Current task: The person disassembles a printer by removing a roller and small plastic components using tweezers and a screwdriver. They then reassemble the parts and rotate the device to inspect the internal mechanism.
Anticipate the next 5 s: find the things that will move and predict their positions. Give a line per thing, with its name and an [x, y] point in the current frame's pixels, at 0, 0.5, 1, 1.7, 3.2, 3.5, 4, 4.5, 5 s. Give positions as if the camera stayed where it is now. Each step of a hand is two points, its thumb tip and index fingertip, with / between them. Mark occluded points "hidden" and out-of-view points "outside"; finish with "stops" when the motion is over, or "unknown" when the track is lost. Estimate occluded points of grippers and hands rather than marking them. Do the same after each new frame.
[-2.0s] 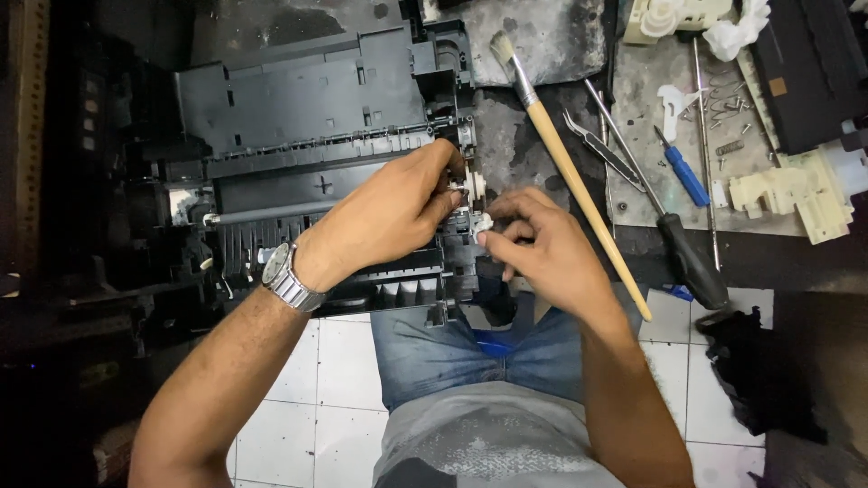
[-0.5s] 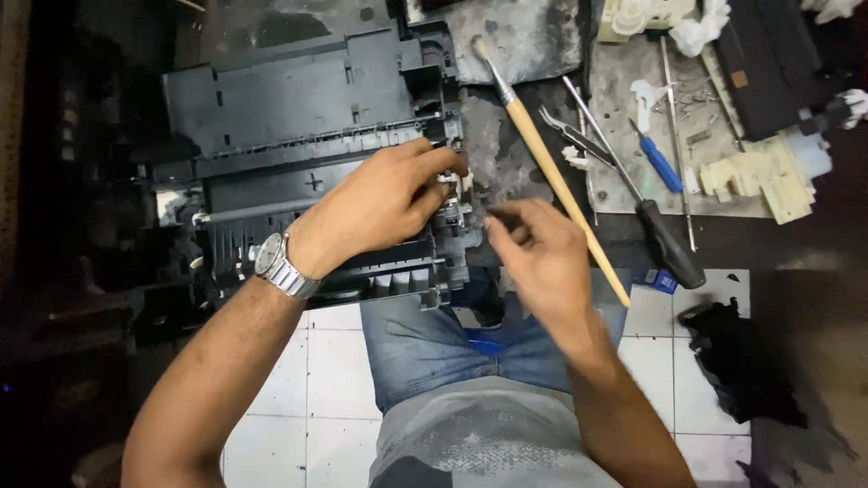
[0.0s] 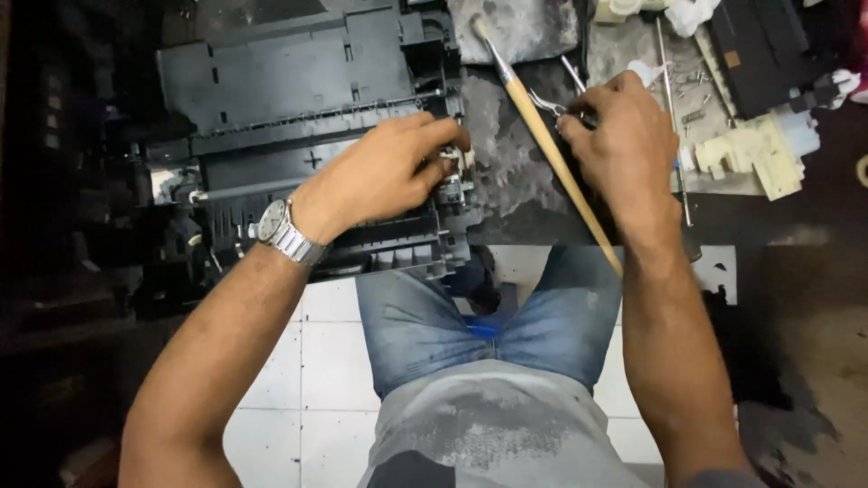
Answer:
curved metal tweezers: [566, 113] [564, 121] [601, 94] [514, 185] [508, 196] [514, 197] [519, 193] [514, 186] [509, 191]
right hand: [560, 116]/[573, 107] [570, 126]/[567, 110] [591, 92]/[586, 79] [526, 191]/[510, 181] [520, 200]/[505, 194] [530, 206]/[516, 197] [535, 195]/[522, 187] [534, 194]/[514, 184] [534, 195]/[514, 187]

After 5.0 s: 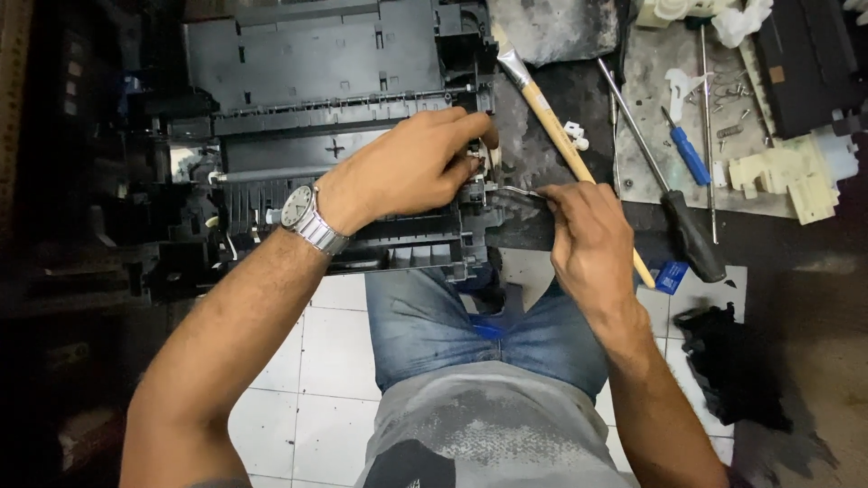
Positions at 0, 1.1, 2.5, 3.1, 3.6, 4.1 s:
curved metal tweezers: [534, 195] [531, 208] [526, 201] [529, 197] [552, 187] [540, 159]
left hand: [474, 162]/[490, 143] [473, 164]/[487, 145] [473, 165]/[486, 146] [474, 164]/[486, 146] [472, 162]/[482, 136] [471, 165]/[475, 134]
right hand: [558, 201]/[538, 191] [547, 209]/[531, 205] [540, 206]/[527, 195] [544, 202]/[531, 193] [575, 198]/[560, 186] [558, 166]/[551, 153]

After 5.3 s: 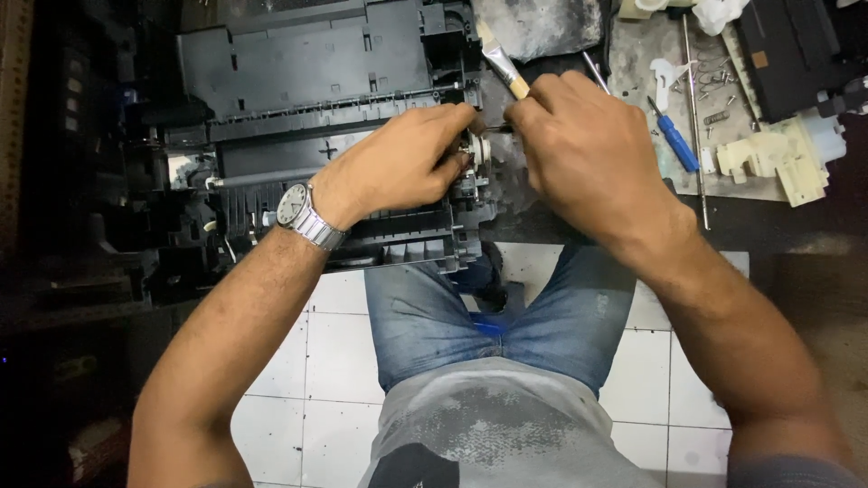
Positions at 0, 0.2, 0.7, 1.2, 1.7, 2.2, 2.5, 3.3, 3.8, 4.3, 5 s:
curved metal tweezers: [503, 129] [545, 128] [529, 195] [527, 194] [524, 195] [525, 195] [524, 194] [523, 197] [527, 200] [522, 203] [517, 206]
left hand: [461, 157]/[459, 145] [462, 157]/[477, 136] [465, 156]/[475, 138] [466, 157]/[475, 138] [466, 156]/[474, 138] [466, 156]/[475, 135] [466, 156]/[475, 136] [465, 157]/[481, 145] stops
right hand: [523, 123]/[531, 120] [563, 128]/[563, 118] [544, 197]/[535, 189] [542, 193]/[531, 186] [539, 193]/[527, 186] [539, 194]/[526, 187] [538, 195]/[526, 188] [538, 196]/[526, 188] [541, 202]/[530, 191] [540, 205]/[530, 194] [533, 207]/[525, 203]

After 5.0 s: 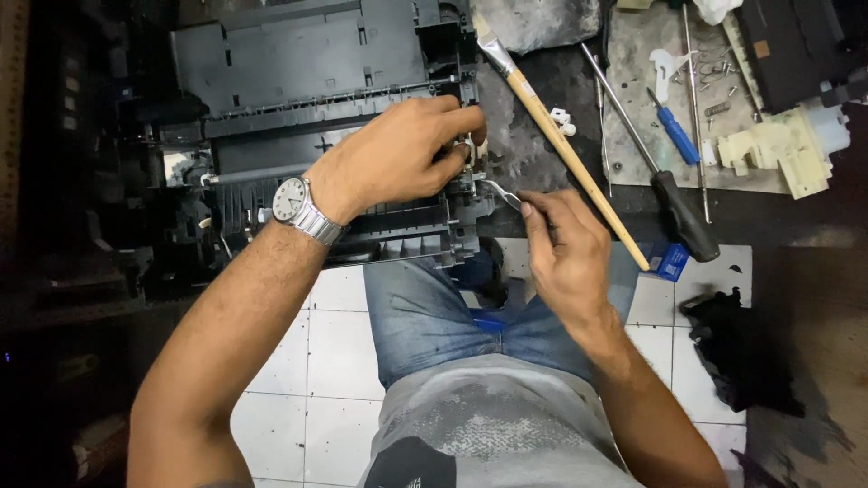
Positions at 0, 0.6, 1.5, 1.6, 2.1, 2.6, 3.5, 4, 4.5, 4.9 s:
small white plastic clip: [563, 121] [563, 121] [563, 121] [563, 121] [563, 121] [563, 121] [558, 119] [562, 144] [520, 193] [511, 187]
curved metal tweezers: [513, 199] [529, 196] [506, 198] [507, 201] [600, 181] [608, 146] [611, 139] stops
left hand: [462, 149]/[478, 137] [461, 148]/[478, 136] [463, 149]/[480, 136] [463, 149]/[480, 136] [461, 148]/[476, 135] [460, 146]/[469, 130] [463, 146]/[474, 120] [464, 117]/[461, 112] [393, 298]/[397, 286] [429, 350]/[433, 336]
right hand: [529, 200]/[521, 196] [544, 206]/[534, 192] [524, 211]/[512, 196] [524, 211]/[513, 197] [609, 191]/[610, 178] [618, 130]/[620, 122] [567, 133]/[573, 124] [573, 160]/[578, 150] [523, 212]/[532, 195] [510, 201]/[531, 165]

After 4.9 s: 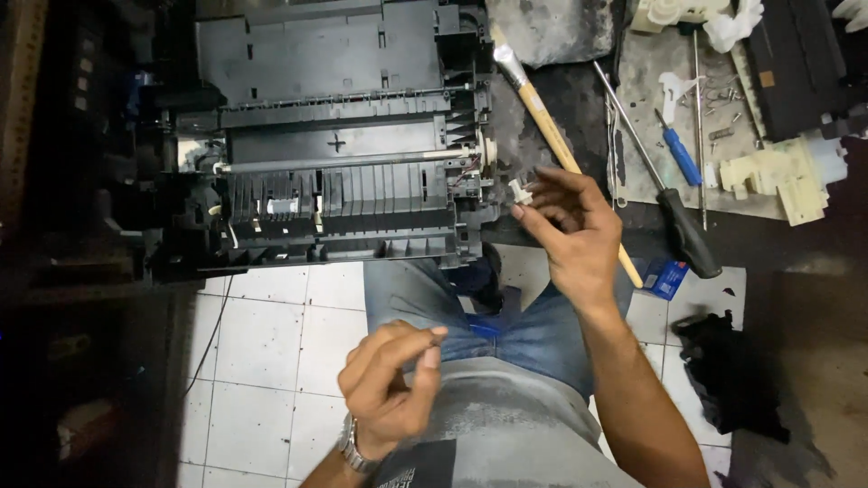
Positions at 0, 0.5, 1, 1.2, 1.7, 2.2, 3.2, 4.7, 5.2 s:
small white plastic clip: [521, 194] [514, 193] [511, 190] [510, 189] [519, 191] [522, 189] [522, 177] hidden [566, 87]
small blue screwdriver: [679, 153] [679, 153] [679, 153] [679, 153] [679, 153] [679, 153] [679, 153] [674, 143] [571, 124]
left hand: [429, 347]/[434, 334] [440, 336]/[444, 323] [407, 327]/[411, 315] [399, 325]/[404, 311] [417, 263]/[425, 252] [483, 126]/[468, 127] [484, 133]/[479, 139] [490, 94]/[466, 102] [487, 102]/[500, 92]
right hand: [517, 208]/[540, 175] [505, 216]/[516, 186] [508, 198]/[506, 181] [507, 196]/[506, 179] [512, 218]/[518, 191] [512, 211]/[519, 193] [512, 206]/[519, 189] [674, 147]/[690, 135] [556, 139]/[569, 114]

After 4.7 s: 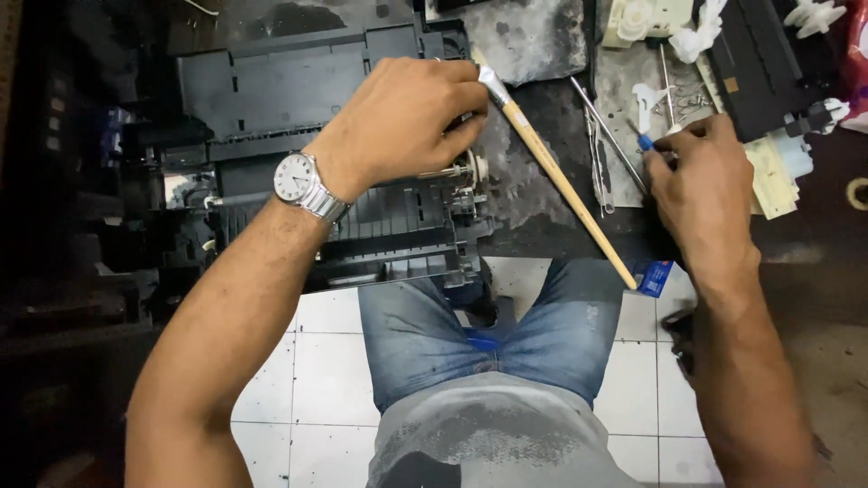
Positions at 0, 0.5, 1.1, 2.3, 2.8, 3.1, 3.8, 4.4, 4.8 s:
small white plastic clip: hidden [552, 108] hidden hidden hidden hidden [638, 89] [498, 201] [496, 207]
small blue screwdriver: [651, 149] [558, 141] [502, 136] [498, 128] [495, 132] [506, 124] [621, 130] [623, 138] [623, 138]
left hand: [477, 115]/[453, 124] [473, 123]/[485, 113] [465, 152]/[476, 155] [466, 153]/[478, 157] [461, 148]/[481, 156] stops
right hand: [651, 153]/[664, 140] [543, 154]/[553, 129] [500, 156]/[494, 136] [490, 151]/[486, 127] [491, 150]/[487, 133] [502, 145]/[502, 122] [636, 117]/[650, 97] [497, 222]/[507, 195] [496, 226]/[501, 196]

